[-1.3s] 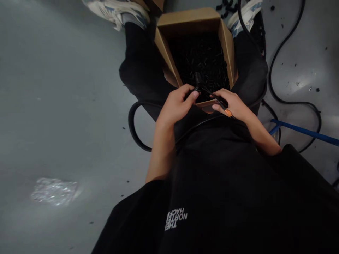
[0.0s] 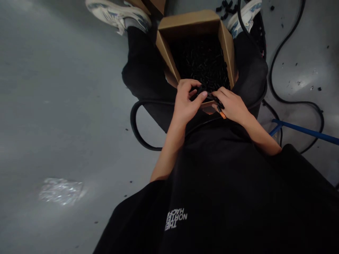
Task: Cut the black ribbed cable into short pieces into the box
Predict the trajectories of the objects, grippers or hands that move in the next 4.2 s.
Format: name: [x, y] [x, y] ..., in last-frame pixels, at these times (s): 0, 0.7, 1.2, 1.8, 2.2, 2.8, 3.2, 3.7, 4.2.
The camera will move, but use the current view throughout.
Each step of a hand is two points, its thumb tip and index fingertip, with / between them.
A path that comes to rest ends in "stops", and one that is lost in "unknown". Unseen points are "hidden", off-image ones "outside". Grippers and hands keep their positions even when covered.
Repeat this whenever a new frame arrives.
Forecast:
black ribbed cable: [133, 116] [134, 116] [103, 111] [133, 116] [130, 112] [124, 107] [92, 107] [136, 107] [135, 111]
left hand: [206, 94]/[200, 86] [207, 97]/[203, 98] [203, 99]/[203, 97] [202, 88]/[199, 86] [202, 93]/[199, 89] [203, 99]/[202, 96] [203, 97]/[200, 97] [195, 91]/[194, 84] [200, 93]/[200, 90]
right hand: [214, 105]/[210, 95] [210, 105]/[209, 98] [207, 107]/[208, 100] [210, 108]/[209, 98] [209, 108]/[213, 96] [204, 111]/[212, 97] [203, 109]/[211, 97] [209, 110]/[212, 101] [202, 107]/[211, 97]

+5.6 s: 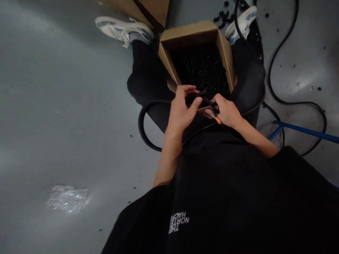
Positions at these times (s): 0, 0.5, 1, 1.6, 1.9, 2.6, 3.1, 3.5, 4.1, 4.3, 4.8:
black ribbed cable: [141, 119] [140, 122] [120, 120] [144, 121] [143, 125] [145, 124] [146, 121] [147, 122] [148, 125] [141, 121] [149, 123]
left hand: [202, 97]/[197, 89] [203, 100]/[203, 101] [196, 100]/[195, 97] [202, 101]/[200, 97] [206, 105]/[205, 104] [203, 105]/[204, 104] [199, 100]/[196, 98] [204, 98]/[199, 87] [204, 103]/[202, 104] [205, 105]/[204, 103] [203, 97]/[200, 93]
right hand: [206, 110]/[211, 105] [203, 114]/[213, 105] [208, 112]/[214, 105] [203, 111]/[211, 104] [201, 113]/[211, 104] [204, 115]/[215, 108] [212, 112]/[217, 104] [208, 111]/[212, 106] [205, 113]/[213, 106] stops

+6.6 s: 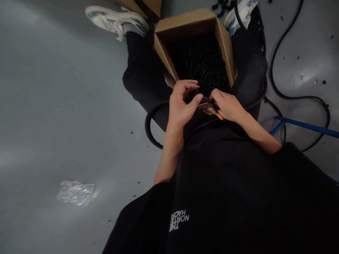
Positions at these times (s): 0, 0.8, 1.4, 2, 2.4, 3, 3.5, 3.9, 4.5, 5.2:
black-handled scissors with orange tag: [212, 102] [215, 101] [216, 95] [212, 98] [214, 101] [214, 99] [213, 98] [216, 102] [216, 95] [219, 98]
left hand: [204, 93]/[197, 88] [206, 97]/[200, 99] [198, 89]/[196, 86] [199, 92]/[197, 88] [204, 97]/[201, 100] [203, 96]/[198, 92] [208, 98]/[201, 98] [207, 100]/[203, 101] [200, 96]/[203, 102] [195, 91]/[194, 89]
right hand: [207, 106]/[210, 102] [205, 110]/[214, 102] [211, 103]/[216, 96] [205, 106]/[210, 99] [202, 110]/[212, 101] [204, 108]/[210, 98] [203, 109]/[210, 98] [206, 114]/[213, 102] [208, 101]/[217, 97] [214, 108]/[215, 101]

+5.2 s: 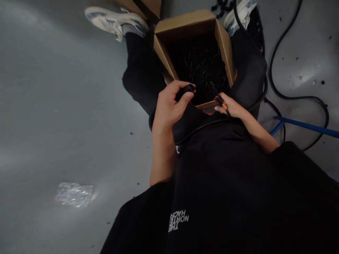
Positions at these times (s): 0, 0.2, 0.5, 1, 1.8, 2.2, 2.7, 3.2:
black-handled scissors with orange tag: [219, 98] [215, 98] [213, 100] [213, 96] [213, 99] [216, 94] [212, 99] [212, 99]
left hand: [194, 91]/[194, 89] [193, 87]/[190, 83] [205, 93]/[201, 88] [198, 93]/[194, 88] [198, 97]/[201, 102] [193, 88]/[192, 87] [196, 90]/[191, 79] [200, 96]/[194, 86]
right hand: [214, 108]/[215, 101] [213, 108]/[210, 99] [209, 108]/[205, 97] [204, 105]/[205, 93] [207, 108]/[206, 98] [211, 104]/[209, 93] [206, 104]/[204, 93] [205, 106]/[208, 87]

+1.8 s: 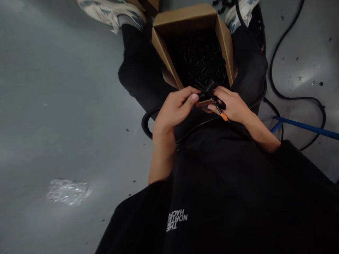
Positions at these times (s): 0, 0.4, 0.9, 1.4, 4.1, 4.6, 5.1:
black ribbed cable: [145, 121] [153, 120] [152, 119] [154, 118] [146, 119] [145, 119] [142, 118]
black-handled scissors with orange tag: [213, 97] [216, 93] [212, 97] [212, 98] [253, 83] [253, 78] [220, 96]
left hand: [198, 95]/[201, 100] [193, 86]/[192, 84] [196, 88]/[191, 76] [200, 94]/[194, 83] [227, 119]/[225, 119] [220, 116]/[221, 113] [202, 96]/[200, 86]
right hand: [207, 107]/[206, 96] [211, 102]/[209, 91] [206, 102]/[204, 91] [204, 104]/[208, 85] [244, 90]/[205, 78] [270, 86]/[226, 71] [212, 111]/[210, 95]

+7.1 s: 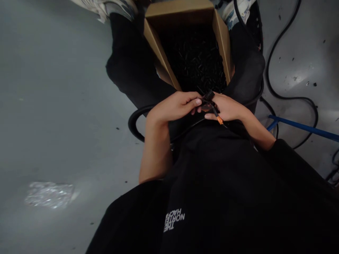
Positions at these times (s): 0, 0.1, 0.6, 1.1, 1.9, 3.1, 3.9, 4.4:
black ribbed cable: [132, 122] [135, 121] [139, 121] [139, 119] [137, 115] [143, 118] [148, 120] [189, 106]
left hand: [203, 100]/[199, 107] [203, 98]/[197, 108] [199, 94]/[195, 104] [202, 87]/[197, 80] [205, 98]/[199, 96] [198, 88]/[190, 82] [198, 99]/[195, 102] [196, 97]/[196, 109]
right hand: [206, 115]/[203, 107] [206, 114]/[203, 107] [208, 113]/[207, 107] [202, 108]/[202, 95] [205, 111]/[201, 98] [204, 110]/[203, 96] [206, 114]/[203, 106] [205, 117]/[202, 109]

